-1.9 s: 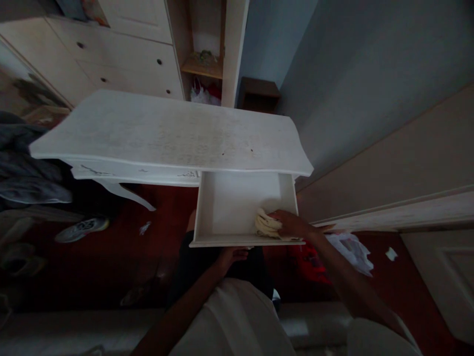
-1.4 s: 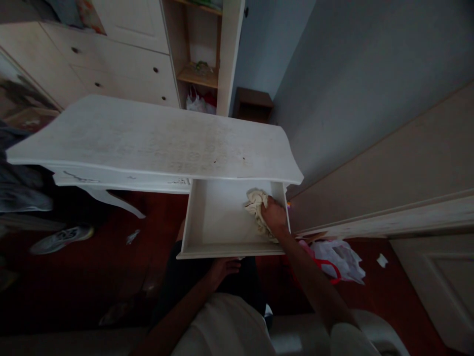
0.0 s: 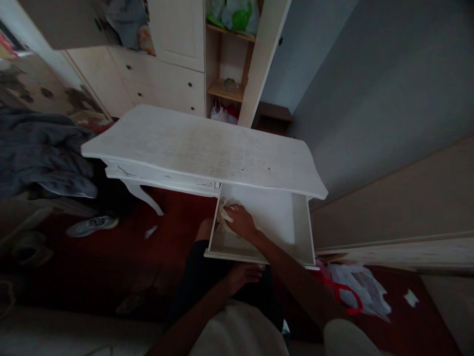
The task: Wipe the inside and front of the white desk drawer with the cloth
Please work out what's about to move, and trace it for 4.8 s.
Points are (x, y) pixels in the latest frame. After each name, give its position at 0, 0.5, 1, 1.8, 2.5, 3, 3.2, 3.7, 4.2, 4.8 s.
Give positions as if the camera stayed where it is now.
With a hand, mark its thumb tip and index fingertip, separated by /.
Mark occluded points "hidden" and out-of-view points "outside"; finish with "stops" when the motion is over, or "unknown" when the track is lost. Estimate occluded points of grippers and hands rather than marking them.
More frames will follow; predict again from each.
cream cleaning cloth: (226, 214) (238, 242) (299, 230) (277, 166) (283, 166) (286, 161) stops
white desk drawer: (262, 225) (260, 224) (257, 226) (257, 225) (256, 225) (255, 225) (256, 225) (261, 225) (263, 220) (263, 203)
left hand: (256, 266)/(260, 265) (257, 264)/(259, 264) (256, 263)/(258, 265) (254, 260)/(256, 266) (254, 262)/(257, 265) (258, 264)/(259, 264) (258, 263)/(259, 264) (264, 261)/(263, 264) (263, 251)/(263, 256) (264, 214)/(266, 220)
right hand: (227, 221)/(223, 209) (245, 249)/(235, 243) (303, 224)/(293, 213) (282, 172)/(279, 159) (294, 178)/(285, 161) (288, 179)/(294, 157) (292, 181)/(297, 160) (291, 181)/(295, 163) stops

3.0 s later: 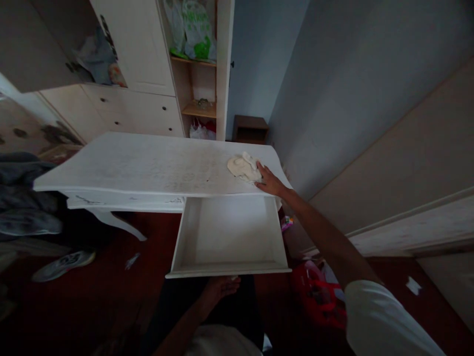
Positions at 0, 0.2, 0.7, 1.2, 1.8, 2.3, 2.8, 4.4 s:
white desk drawer: (229, 235) (230, 235) (232, 235) (233, 229) (232, 212) (231, 204) stops
left hand: (231, 277)/(235, 277) (231, 276)/(235, 277) (234, 273)/(237, 277) (232, 262)/(236, 268) (233, 222)/(238, 228) (231, 201)/(234, 205) (231, 199)/(233, 203) (169, 170)/(172, 168)
right hand: (255, 184)/(257, 162) (258, 186)/(261, 165) (257, 186)/(260, 168) (258, 185)/(260, 168) (257, 185)/(260, 168) (257, 185)/(260, 168) (258, 185)/(260, 168) (255, 167)/(264, 156)

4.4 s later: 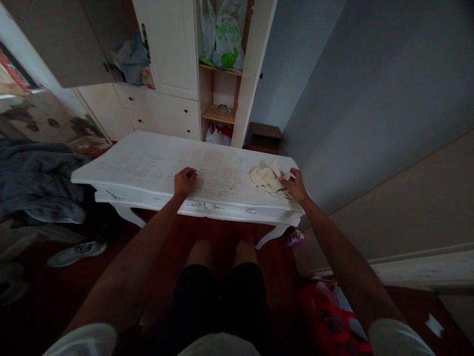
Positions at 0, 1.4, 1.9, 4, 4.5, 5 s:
cream cleaning cloth: (268, 179) (212, 216) (236, 219) (204, 213) (221, 219) (271, 227)
right hand: (279, 179)/(288, 168) (214, 223)/(208, 209) (237, 228)/(238, 215) (202, 218)/(203, 207) (221, 224)/(223, 215) (270, 233)/(270, 224)

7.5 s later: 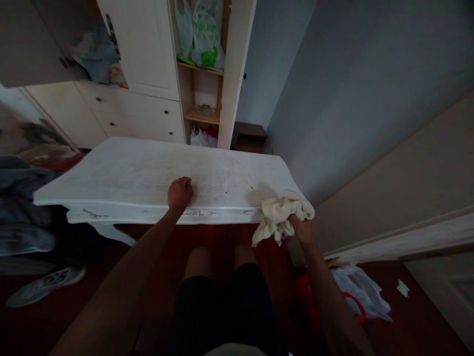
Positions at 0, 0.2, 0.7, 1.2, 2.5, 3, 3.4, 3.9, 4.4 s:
cream cleaning cloth: (281, 213) (290, 179) (234, 179) (238, 180) (239, 182) stops
left hand: (188, 184)/(192, 181) (188, 183)/(191, 181) (187, 184)/(191, 181) (187, 183)/(190, 180) (187, 183)/(190, 180) (206, 177)/(207, 176) (261, 195)/(255, 172) (252, 190)/(247, 179) (251, 191)/(246, 179)
right hand: (287, 211)/(290, 206) (296, 178)/(300, 169) (238, 187)/(237, 176) (246, 201)/(248, 177) (250, 211)/(245, 216) (251, 211)/(245, 216) (251, 210)/(245, 216) (250, 211)/(245, 214) (253, 220)/(249, 223)

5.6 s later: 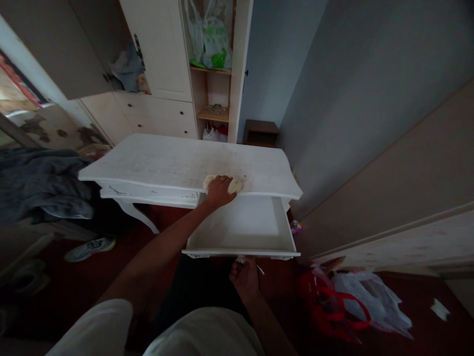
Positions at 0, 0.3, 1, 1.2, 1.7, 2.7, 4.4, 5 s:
cream cleaning cloth: (224, 185) (216, 206) (217, 208) (218, 207) (243, 208) (260, 210) hidden (214, 231)
left hand: (234, 192)/(233, 179) (226, 211)/(225, 197) (230, 205)/(224, 198) (230, 201)/(222, 195) (257, 208)/(252, 198) (273, 213)/(273, 205) unknown
right hand: (244, 254)/(241, 260) (244, 262)/(241, 267) (241, 263)/(238, 270) (241, 263)/(239, 270) (241, 266)/(238, 270) stops

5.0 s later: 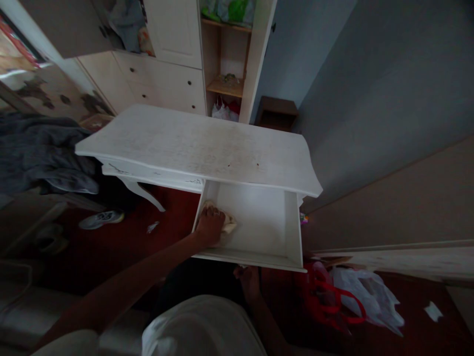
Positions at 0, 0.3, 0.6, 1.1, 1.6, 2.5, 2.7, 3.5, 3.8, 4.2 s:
cream cleaning cloth: (218, 220) (222, 203) (226, 198) (257, 199) (271, 199) (272, 234) (272, 234) (270, 233) (241, 229) (217, 227)
left hand: (221, 230)/(222, 214) (224, 202)/(227, 192) (229, 193)/(232, 185) (261, 197)/(266, 188) (284, 198)/(285, 195) (286, 255)/(286, 233) (285, 245)/(286, 232) (282, 239)/(283, 230) (248, 242)/(256, 229) (219, 233)/(231, 227)

